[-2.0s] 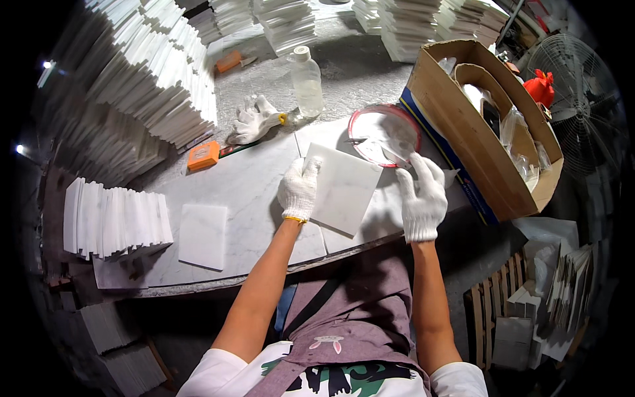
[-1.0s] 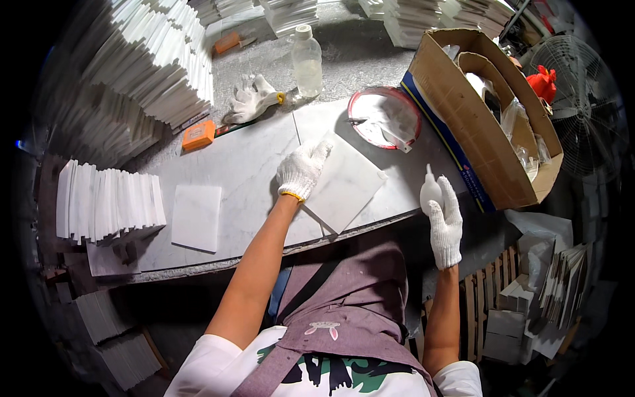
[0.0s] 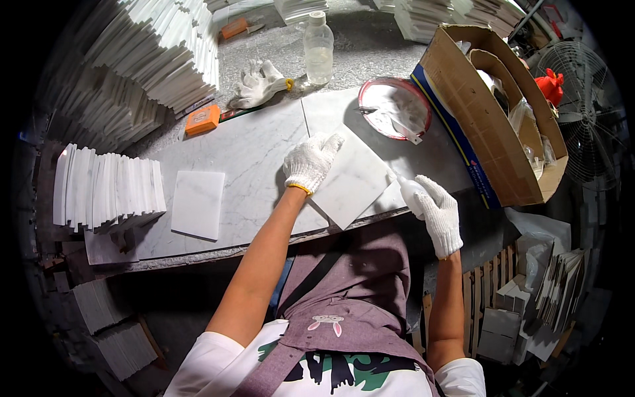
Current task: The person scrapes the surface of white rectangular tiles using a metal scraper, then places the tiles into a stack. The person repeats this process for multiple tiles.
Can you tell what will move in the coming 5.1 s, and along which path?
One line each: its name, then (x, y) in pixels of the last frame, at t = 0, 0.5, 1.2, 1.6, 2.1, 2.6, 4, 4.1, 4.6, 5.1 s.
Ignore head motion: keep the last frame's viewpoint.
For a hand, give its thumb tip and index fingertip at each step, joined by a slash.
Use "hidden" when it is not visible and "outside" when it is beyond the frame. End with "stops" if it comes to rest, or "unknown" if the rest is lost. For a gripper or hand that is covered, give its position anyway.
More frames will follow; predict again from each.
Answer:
white square marble tile: (346, 177) (346, 177) (347, 178) (346, 177) (345, 177) (349, 175) (327, 170) (321, 153) (328, 111) (339, 95)
small white squeeze bottle: (411, 194) (411, 192) (428, 185) (454, 163) (452, 159) stops
flat metal scraper blade: (369, 109) (369, 109) (369, 109) (369, 109) (369, 109) hidden hidden hidden (405, 121) (404, 124)
left hand: (338, 140)/(327, 147) (339, 139)/(327, 149) (339, 141)/(327, 148) (338, 141)/(325, 149) (337, 142)/(325, 149) (335, 139)/(326, 146) (313, 126)/(307, 138) (310, 106)/(297, 119) (337, 69)/(312, 79) (356, 53)/(328, 61)
right hand: (418, 193)/(417, 181) (418, 192)/(418, 180) (433, 194)/(434, 174) (449, 166)/(454, 156) (445, 178)/(471, 165) (365, 120)/(363, 98) (430, 189)/(438, 168) (431, 160)/(436, 143) (420, 125)/(417, 119) (422, 121)/(423, 111)

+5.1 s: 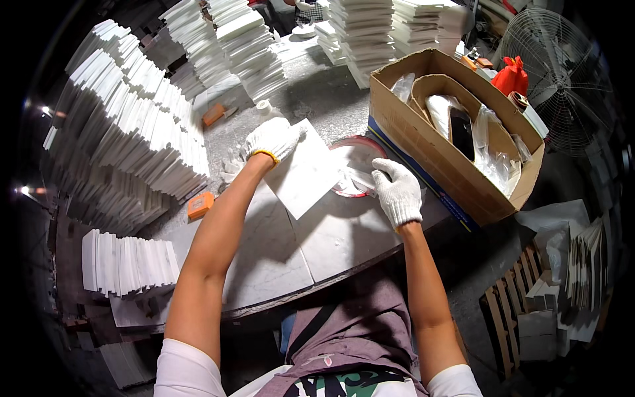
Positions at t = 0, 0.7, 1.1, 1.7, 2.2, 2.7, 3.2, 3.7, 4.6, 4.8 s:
white square marble tile: (302, 169) (301, 164) (345, 254) stops
flat metal scraper blade: (365, 179) (416, 232) (380, 286) (369, 271) (411, 255) (380, 250) (376, 256) (376, 251) (377, 253) (375, 258)
left hand: (305, 128)/(287, 140) (297, 134)/(284, 138) (343, 218)/(335, 226) (349, 221)/(339, 206) (367, 287)/(374, 263) (361, 285)/(365, 271) (363, 284)/(365, 271) (360, 280)/(365, 272) stops
right hand: (379, 171)/(379, 161) (414, 253)/(408, 241) (381, 294)/(372, 283) (367, 283)/(364, 276) (419, 271)/(418, 259) (397, 257)/(393, 245) (396, 262)/(389, 253) stops

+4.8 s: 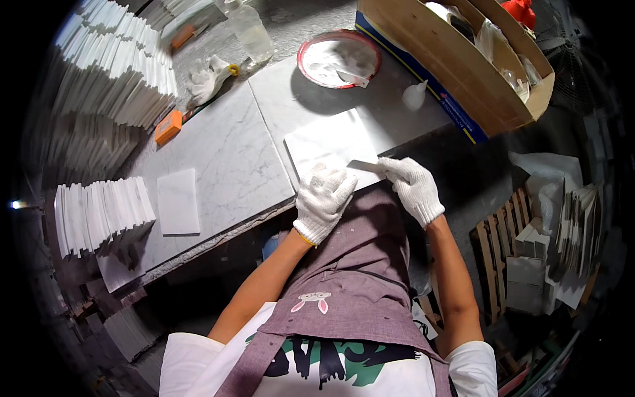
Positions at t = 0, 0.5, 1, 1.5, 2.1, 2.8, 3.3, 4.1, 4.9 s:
white square marble tile: (332, 155) (333, 154) (332, 150) (331, 150) (326, 163) (327, 165) (327, 165) (327, 162) (305, 155)
flat metal scraper blade: (366, 167) (375, 180) (370, 207) (418, 199) (388, 185) (372, 185) (373, 184) (373, 181) (327, 163)
left hand: (349, 192)/(354, 180) (348, 191)/(353, 178) (363, 197)/(366, 190) (367, 208)/(348, 195) (342, 193)/(357, 175) (342, 193)/(354, 171) (343, 193)/(355, 171) (342, 190)/(354, 169) (310, 190)/(297, 162)
right hand: (391, 174)/(382, 164) (396, 189)/(392, 174) (374, 220)/(378, 192) (414, 216)/(411, 208) (390, 206)/(389, 189) (374, 209)/(382, 180) (372, 206)/(379, 179) (370, 205)/(379, 178) (345, 188)/(340, 160)

